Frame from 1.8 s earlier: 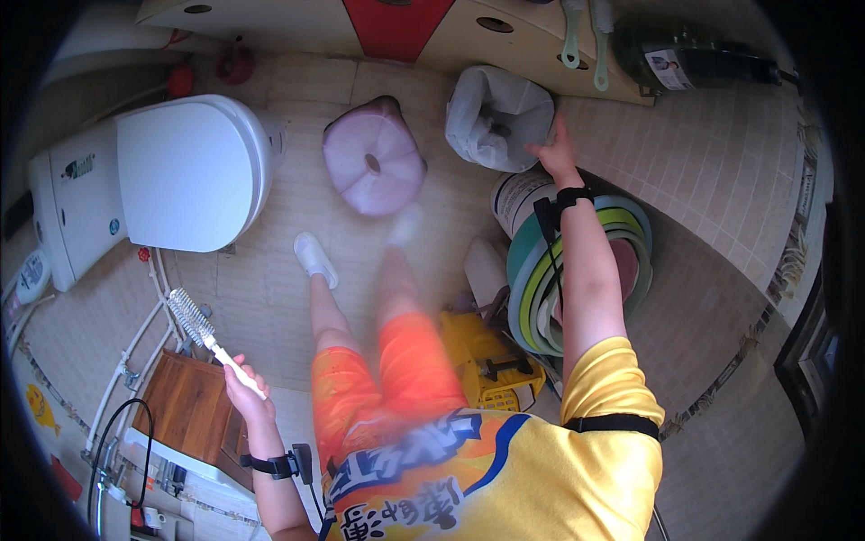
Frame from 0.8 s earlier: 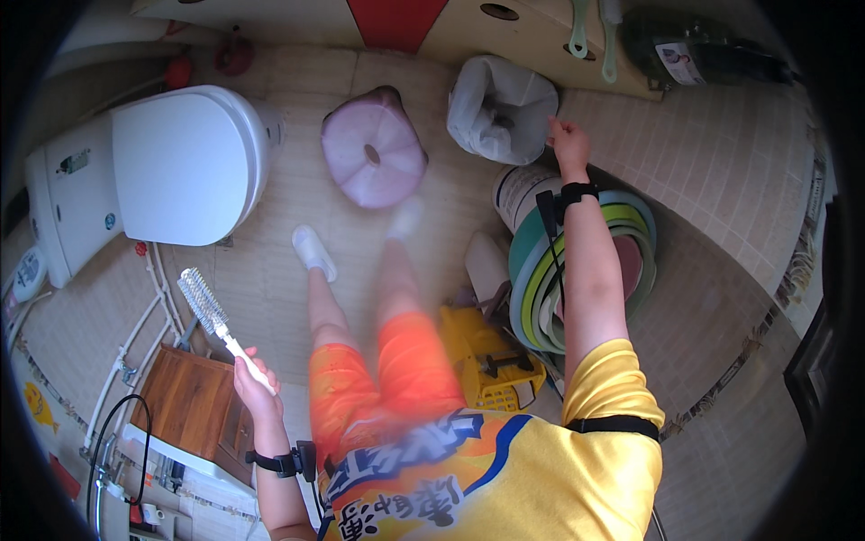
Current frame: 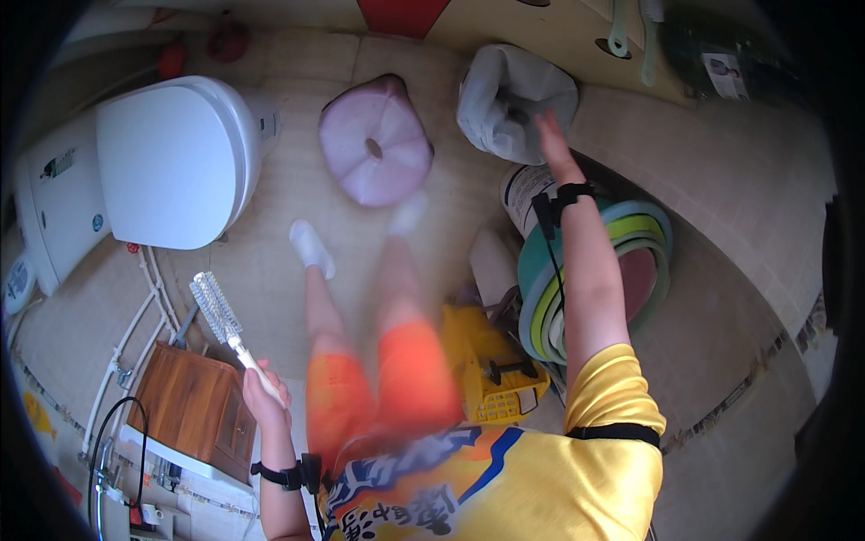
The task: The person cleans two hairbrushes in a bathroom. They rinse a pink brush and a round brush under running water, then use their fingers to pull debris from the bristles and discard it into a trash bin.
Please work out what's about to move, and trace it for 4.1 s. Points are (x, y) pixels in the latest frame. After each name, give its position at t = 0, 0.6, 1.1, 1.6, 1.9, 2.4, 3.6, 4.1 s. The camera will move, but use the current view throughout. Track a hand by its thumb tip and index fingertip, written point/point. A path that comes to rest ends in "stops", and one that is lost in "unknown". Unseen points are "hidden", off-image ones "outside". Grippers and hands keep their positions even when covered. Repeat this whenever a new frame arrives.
cream round hairbrush: (232, 335) (235, 333) (241, 324) (527, 83) (567, 79) (503, 56) (525, 72) (521, 79)
left hand: (245, 367)/(263, 362) (246, 369)/(264, 363) (261, 360)/(272, 355) (564, 175)/(539, 144) (575, 147)/(561, 135) (533, 122)/(517, 114) (557, 138)/(538, 130) (545, 144)/(524, 129)
right hand: (537, 115)/(545, 104) (526, 173)/(532, 160) (601, 142)/(556, 124) (629, 165)/(559, 128) (626, 175)/(560, 136) (678, 182)/(676, 166) (685, 179)/(665, 145) (644, 156)/(656, 139)

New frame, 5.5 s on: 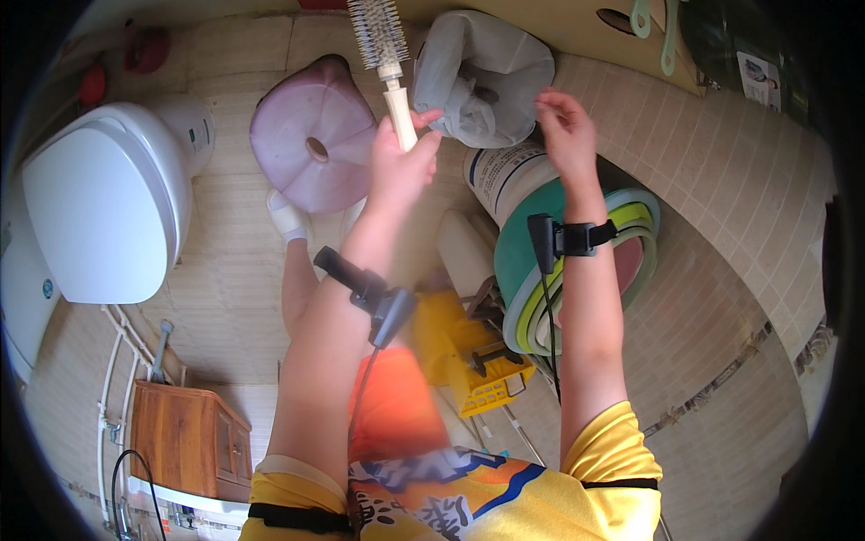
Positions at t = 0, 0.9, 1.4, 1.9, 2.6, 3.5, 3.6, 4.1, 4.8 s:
cream round hairbrush: (388, 61) (362, 66) (355, 107) (353, 131) (422, 254) (541, 474) (532, 484) (514, 477) (482, 491)
left hand: (436, 134)/(420, 123) (411, 130)/(394, 122) (394, 170)/(383, 161) (391, 202)/(387, 190) (387, 342)/(389, 323) (531, 479)/(532, 477) (524, 489)/(524, 487) (509, 479)/(509, 479) (482, 490)/(482, 490)
right hand: (536, 109)/(538, 97) (516, 109)/(526, 92) (554, 109)/(570, 97) (640, 158)/(609, 130) (602, 261)/(633, 228) outside/(470, 539) outside (461, 538)/(475, 534) (451, 530)/(457, 530)

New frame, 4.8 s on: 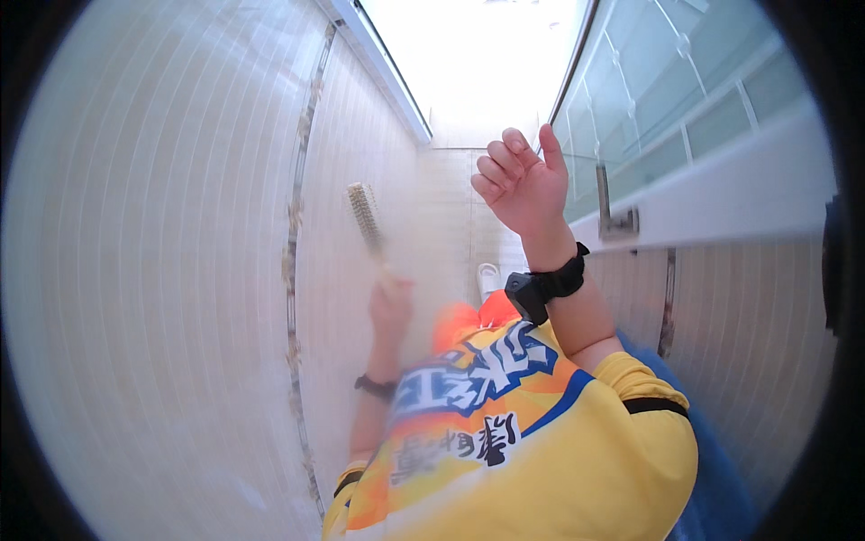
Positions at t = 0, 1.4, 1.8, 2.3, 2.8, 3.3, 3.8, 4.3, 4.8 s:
cream round hairbrush: (372, 233) outside outside (272, 14) (223, 70) (202, 84) stops
left hand: (399, 288)/(397, 287) outside outside (290, 5)/(289, 8) (236, 58)/(238, 58) (206, 77)/(208, 79) (203, 115)/(203, 117) (200, 130)/(200, 131) (201, 133)/(201, 134)
right hand: (544, 126)/(524, 152) outside outside outside (236, 31)/(238, 31) (205, 74)/(205, 81) (197, 94)/(203, 96) stops

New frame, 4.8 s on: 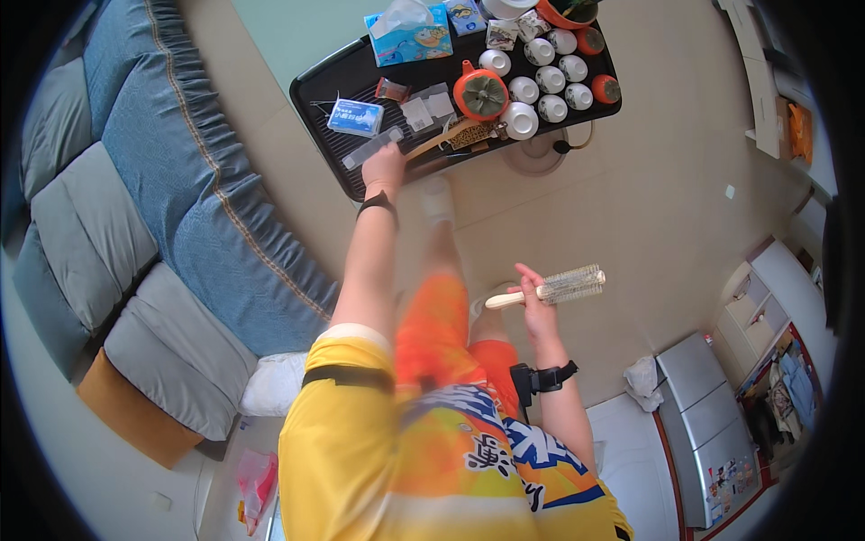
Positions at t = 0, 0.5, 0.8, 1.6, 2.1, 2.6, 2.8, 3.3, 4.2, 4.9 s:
cream round hairbrush: (549, 289) (618, 340) (646, 410) (618, 463) (595, 485) (577, 506) (563, 509) (520, 519) (450, 527) (405, 525)
thin metal pick tool: hidden hidden hidden hidden (603, 479) (577, 507) (567, 511) (524, 519) (453, 526) (408, 523)
left hand: (396, 151)/(393, 153) (556, 343)/(559, 342) (612, 421)/(620, 421) (625, 456)/(625, 455) (604, 479)/(603, 479) (588, 498)/(586, 500) (576, 502)/(575, 504) (531, 514)/(530, 515) (462, 524)/(462, 524) (417, 523)/(416, 523)
right hand: (524, 277)/(517, 268) (611, 326)/(606, 304) (647, 412)/(651, 395) (628, 466)/(626, 463) (601, 481)/(602, 479) (576, 507)/(577, 506) (566, 511)/(567, 510) (524, 520)/(525, 519) (455, 526)/(456, 525) (409, 523)/(411, 522)

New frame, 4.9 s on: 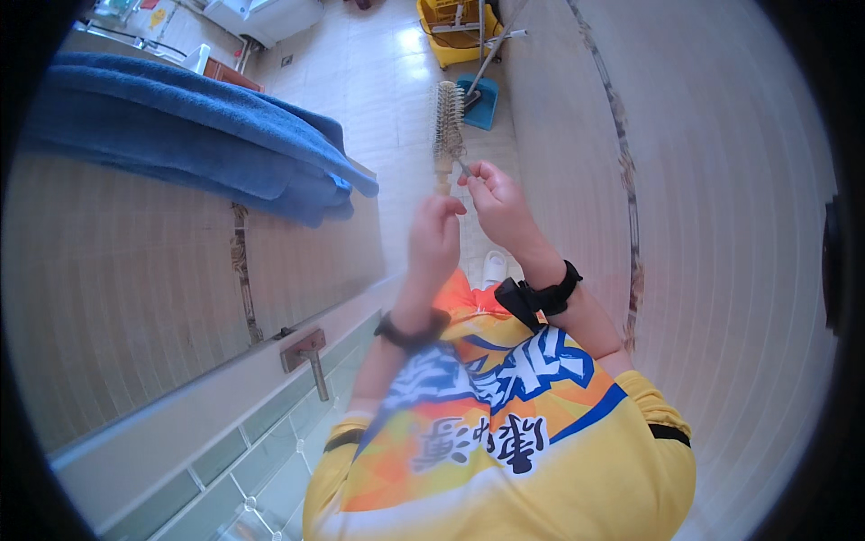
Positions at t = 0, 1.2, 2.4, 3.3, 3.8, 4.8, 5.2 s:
cream round hairbrush: (447, 142) outside outside outside outside stops
thin metal pick tool: (464, 168) outside outside outside outside outside outside
left hand: (447, 215)/(458, 213) outside outside outside outside outside outside
right hand: (470, 179)/(462, 182) outside outside outside outside stops

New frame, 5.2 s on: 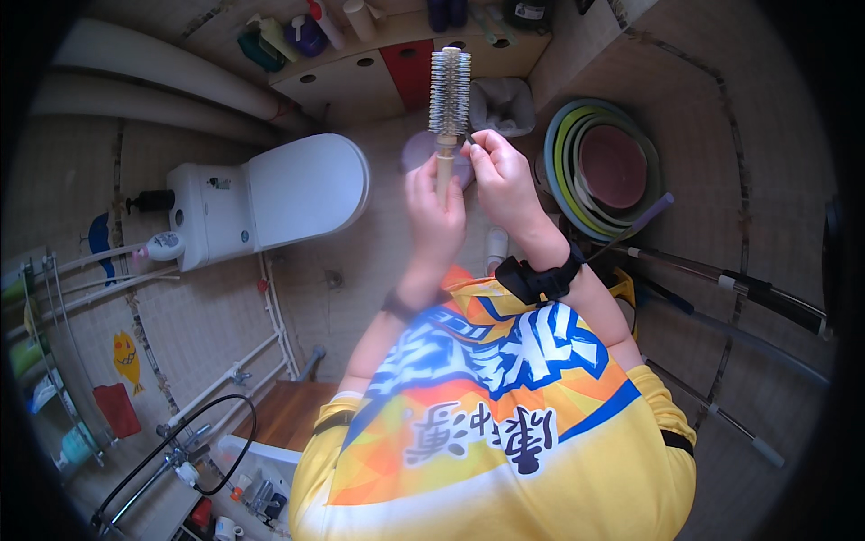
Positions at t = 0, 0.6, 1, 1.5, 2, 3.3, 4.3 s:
cream round hairbrush: (447, 119) (443, 121) (455, 123) (465, 124) (454, 126) (457, 121) (463, 125)
thin metal pick tool: (469, 138) (461, 136) (471, 123) (484, 107) (475, 131) (479, 120) (482, 104)
left hand: (455, 179)/(440, 157) (453, 176)/(438, 157) (461, 180)/(445, 157) (458, 185)/(446, 157) (455, 182)/(442, 160) (453, 179)/(459, 162) (458, 185)/(463, 165)
right hand: (474, 145)/(465, 145) (467, 143)/(456, 142) (476, 127)/(467, 128) (489, 117)/(481, 116) (485, 139)/(477, 136) (486, 131)/(479, 129) (491, 119)/(482, 119)

